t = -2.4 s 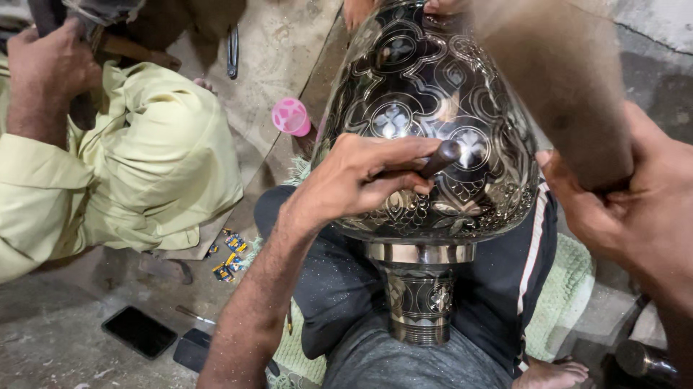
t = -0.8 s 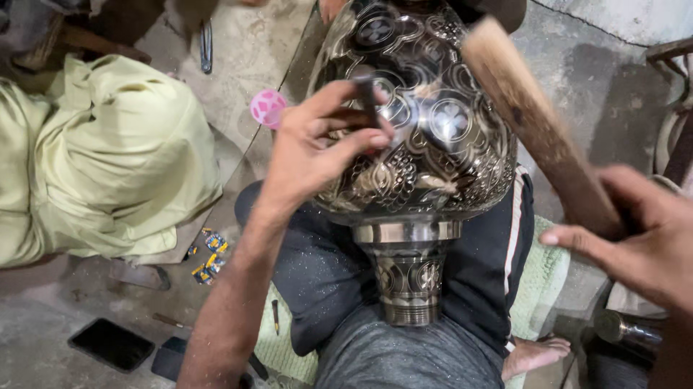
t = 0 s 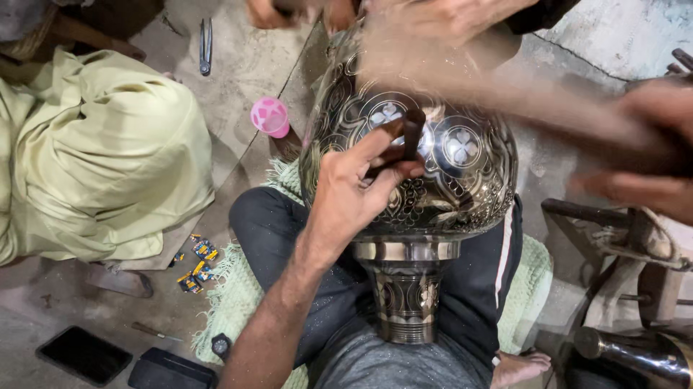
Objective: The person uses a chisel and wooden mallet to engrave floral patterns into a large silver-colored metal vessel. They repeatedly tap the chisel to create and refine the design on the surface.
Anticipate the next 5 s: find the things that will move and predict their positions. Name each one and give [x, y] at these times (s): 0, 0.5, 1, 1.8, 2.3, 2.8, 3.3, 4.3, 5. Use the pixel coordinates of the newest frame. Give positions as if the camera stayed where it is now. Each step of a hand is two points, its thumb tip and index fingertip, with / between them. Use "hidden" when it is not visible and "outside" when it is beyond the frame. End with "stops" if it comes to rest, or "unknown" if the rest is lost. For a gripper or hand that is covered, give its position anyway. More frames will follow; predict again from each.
dark metal engraving chisel: [412, 136] [436, 155] [469, 183] [476, 204] [477, 203] [477, 207] [471, 211] [471, 211] [469, 218]
flat wooden mallet stick: [525, 103] [539, 182] [544, 223] [540, 215] [630, 226] [552, 214] [606, 254] [564, 225] [556, 238]
left hand: [403, 168]/[411, 123] [430, 182]/[442, 137] [444, 198]/[478, 171] [441, 209]/[487, 189] [430, 203]/[473, 186] [439, 209]/[475, 188] [415, 208]/[479, 192] [443, 207]/[481, 204] [436, 195]/[481, 195]
right hand: [579, 178]/[595, 119] [574, 261]/[591, 227] [569, 295]/[584, 257] [558, 282]/[580, 258] [560, 285]/[584, 282] [547, 283]/[567, 273] [566, 285]/[589, 270] [544, 296]/[577, 288] [553, 288]/[571, 284]

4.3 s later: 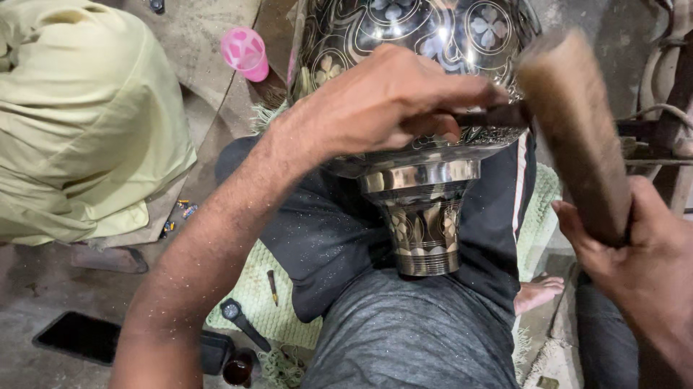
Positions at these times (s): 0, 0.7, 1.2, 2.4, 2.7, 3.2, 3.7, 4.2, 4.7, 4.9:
dark metal engraving chisel: [487, 117] [480, 133] [484, 137] [481, 138] [479, 141] [471, 150] [474, 154] [468, 157] [466, 146] [357, 1]
flat wooden mallet stick: [579, 138] [572, 152] [646, 200] [601, 133] [630, 208] [567, 175] [631, 215] [645, 220] [566, 179] [627, 231]
left hand: [451, 121]/[504, 100] [440, 112]/[496, 100] [433, 132]/[499, 109] [437, 130]/[506, 109] [452, 125]/[503, 115] [454, 148]/[492, 126] [449, 152]/[489, 134] [438, 156]/[478, 137] [428, 137]/[471, 136] [383, 50]/[382, 9]
right hand: [558, 218]/[594, 206] [569, 208]/[589, 201] [566, 206]/[593, 203] [549, 194]/[581, 185] [551, 197]/[578, 188] [565, 205]/[582, 213] [570, 208]/[592, 204] [575, 207]/[599, 203] [581, 219]/[593, 211] [540, 217]/[560, 216]

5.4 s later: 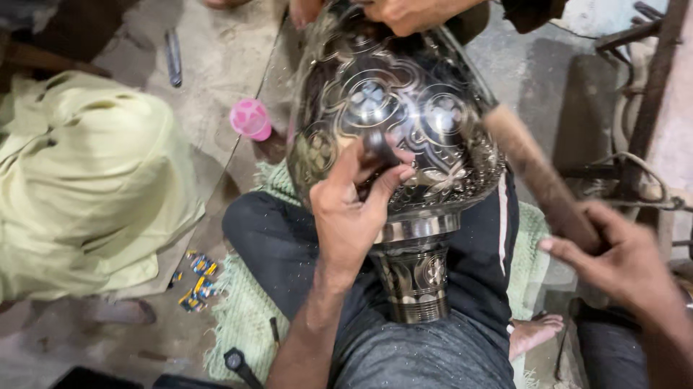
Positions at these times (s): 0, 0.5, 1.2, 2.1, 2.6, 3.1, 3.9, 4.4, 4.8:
dark metal engraving chisel: [379, 149] [409, 142] [393, 143] hidden hidden hidden [414, 156] [417, 165] [419, 172]
flat wooden mallet stick: [544, 182] [554, 139] [493, 115] [441, 143] [410, 134] [374, 148] [502, 138] [508, 132] [539, 153]
left hand: [402, 163]/[392, 134] [416, 159]/[410, 116] [417, 155]/[409, 133] [399, 167]/[397, 153] [409, 168]/[406, 166] [401, 178]/[405, 180] [416, 157]/[425, 148] [429, 167]/[437, 146] [431, 178]/[427, 151]
right hand: [552, 255]/[560, 231] [627, 187]/[616, 161] [622, 156]/[614, 121] [567, 157]/[567, 127] [565, 144]/[564, 122] [575, 152]/[564, 124] [603, 194]/[617, 157] [603, 205]/[634, 167] [582, 235]/[619, 203]

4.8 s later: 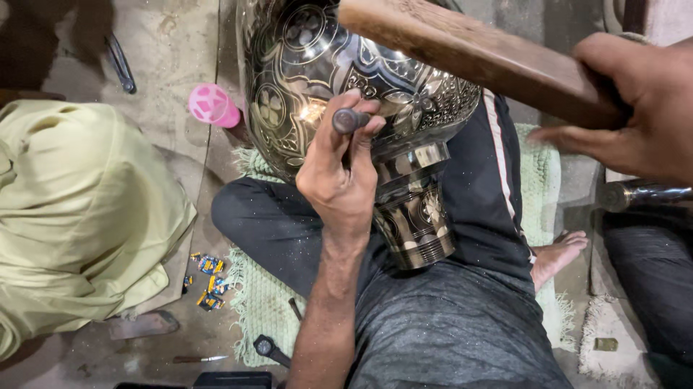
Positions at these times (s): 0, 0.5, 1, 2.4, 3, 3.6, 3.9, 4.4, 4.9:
dark metal engraving chisel: [351, 120] hidden hidden hidden [343, 134] [341, 132] [340, 131] [339, 130] [355, 124]
flat wooden mallet stick: [485, 59] [413, 121] [351, 109] [451, 96] [442, 84] [344, 161] [416, 132] [371, 163] [454, 65]
left hand: [367, 122]/[348, 93] [347, 138]/[331, 117] [348, 137]/[345, 132] [363, 118]/[358, 98] [360, 133]/[344, 111] [379, 151]/[353, 122] [353, 136]/[336, 117] [359, 164]/[349, 129] [355, 136]/[363, 116]
right hand: [554, 135]/[584, 86] [527, 142]/[540, 102] [521, 133]/[532, 94] [557, 126]/[560, 94] [527, 129]/[537, 83] [531, 141]/[544, 123] [550, 150]/[539, 114] [540, 129]/[528, 103] [542, 113]/[547, 75]

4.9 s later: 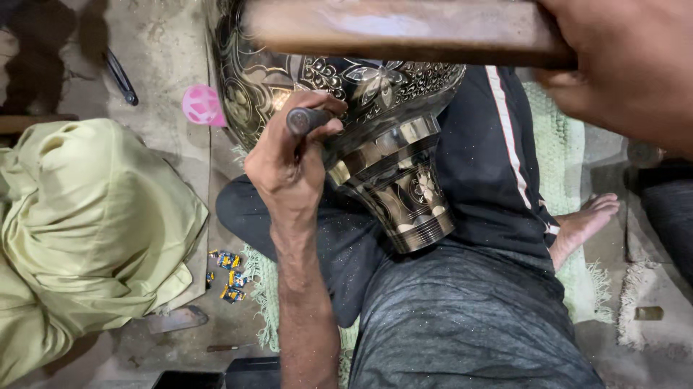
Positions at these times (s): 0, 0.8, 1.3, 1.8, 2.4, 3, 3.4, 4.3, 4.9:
dark metal engraving chisel: [310, 119] [308, 150] [300, 150] hidden hidden [305, 143] hidden hidden [296, 167]
flat wooden mallet stick: [412, 29] [406, 70] [269, 226] [366, 140] [340, 157] [393, 77] [370, 101] [280, 152] [253, 251]
left hand: [315, 131]/[314, 109] [333, 139]/[309, 130] [331, 142]/[308, 124] [317, 141]/[294, 121] [322, 150]/[307, 125] [312, 137]/[306, 119] [304, 146]/[300, 140] [324, 159]/[289, 146] [328, 172]/[294, 153]
right hand: [527, 65]/[523, 17] [517, 92]/[527, 59] [501, 135]/[500, 107] [508, 114]/[502, 91] [512, 84]/[487, 68] [534, 70]/[508, 33] [503, 92]/[492, 60] [459, 90]/[458, 81] [475, 136]/[467, 116]

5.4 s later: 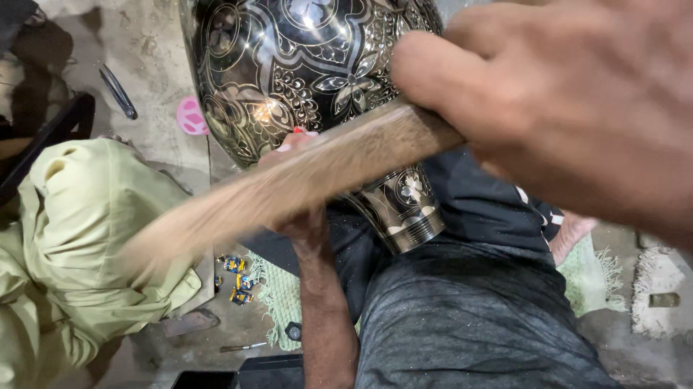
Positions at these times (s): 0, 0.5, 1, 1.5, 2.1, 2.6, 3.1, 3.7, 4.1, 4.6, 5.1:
dark metal engraving chisel: [237, 191] [199, 209] [164, 225] [220, 273] [170, 142] [208, 130] [205, 124] [212, 135] [212, 130] [211, 124] [211, 118]
flat wooden mallet stick: [298, 184] [340, 162] [343, 106] [590, 48] outside outside outside [224, 62] [218, 79] [222, 79] outside
left hand: [288, 174]/[284, 151] [305, 154]/[298, 153] [202, 201]/[174, 207] [231, 262]/[219, 260] [202, 161]/[165, 127] [236, 155]/[192, 117] [225, 148]/[183, 114] [228, 151]/[199, 125] [240, 156]/[216, 128] [244, 157]/[214, 127] [229, 144]/[188, 105]
right hand: [443, 106]/[434, 78] [428, 97]/[428, 79] [492, 64]/[482, 43] [472, 119]/[491, 115] [477, 60]/[444, 18] outside outside outside outside outside outside

